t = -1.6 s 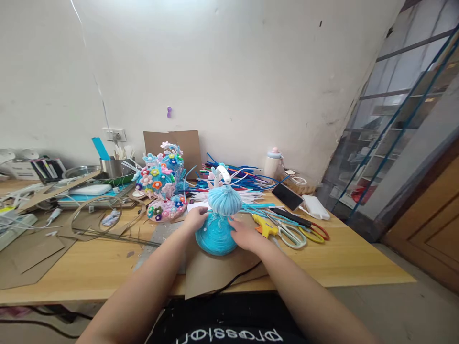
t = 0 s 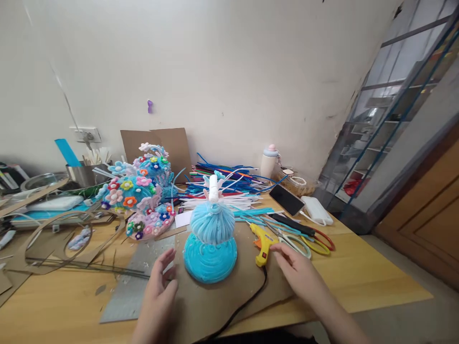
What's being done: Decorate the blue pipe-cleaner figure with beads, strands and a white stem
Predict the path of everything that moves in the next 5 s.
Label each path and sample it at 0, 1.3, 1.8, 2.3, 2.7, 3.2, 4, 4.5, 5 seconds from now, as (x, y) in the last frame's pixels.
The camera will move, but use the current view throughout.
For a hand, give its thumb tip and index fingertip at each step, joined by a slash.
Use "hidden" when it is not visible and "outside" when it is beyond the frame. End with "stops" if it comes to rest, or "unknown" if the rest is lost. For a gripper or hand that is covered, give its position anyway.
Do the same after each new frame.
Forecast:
yellow hot glue gun: (263, 242) hidden hidden (315, 207) (274, 245) (271, 248) (261, 259) stops
left hand: (177, 278)/(174, 252) (179, 277)/(179, 264) outside/(192, 342) (187, 287)/(196, 295) (178, 297)/(191, 294) outside/(196, 306) (163, 258)/(167, 262) (209, 199)/(215, 187) (211, 202)/(218, 193)

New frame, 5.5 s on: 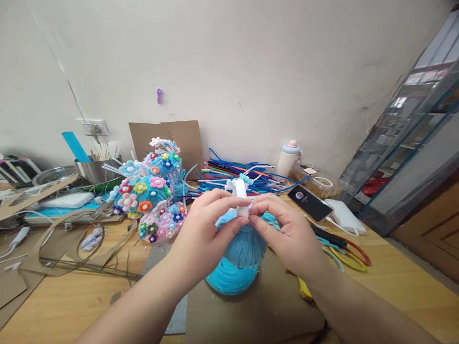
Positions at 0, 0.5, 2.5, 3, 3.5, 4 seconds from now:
yellow hot glue gun: (303, 289) (303, 289) (303, 289) (303, 289) (303, 289) (294, 266)
left hand: (245, 215)/(253, 204) (246, 218)/(255, 204) (175, 263)/(179, 251) stops

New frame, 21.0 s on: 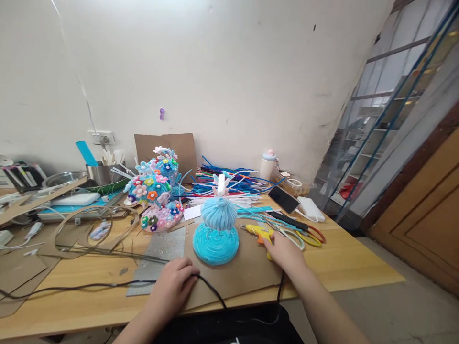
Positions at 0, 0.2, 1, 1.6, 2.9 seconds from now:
left hand: (195, 274)/(200, 276) (192, 283)/(198, 275) (193, 301)/(198, 271) (191, 287)/(196, 265) (190, 281)/(196, 259)
right hand: (264, 237)/(269, 243) (272, 236)/(276, 241) (257, 289)/(247, 271) (254, 280)/(243, 265) (251, 273)/(242, 262)

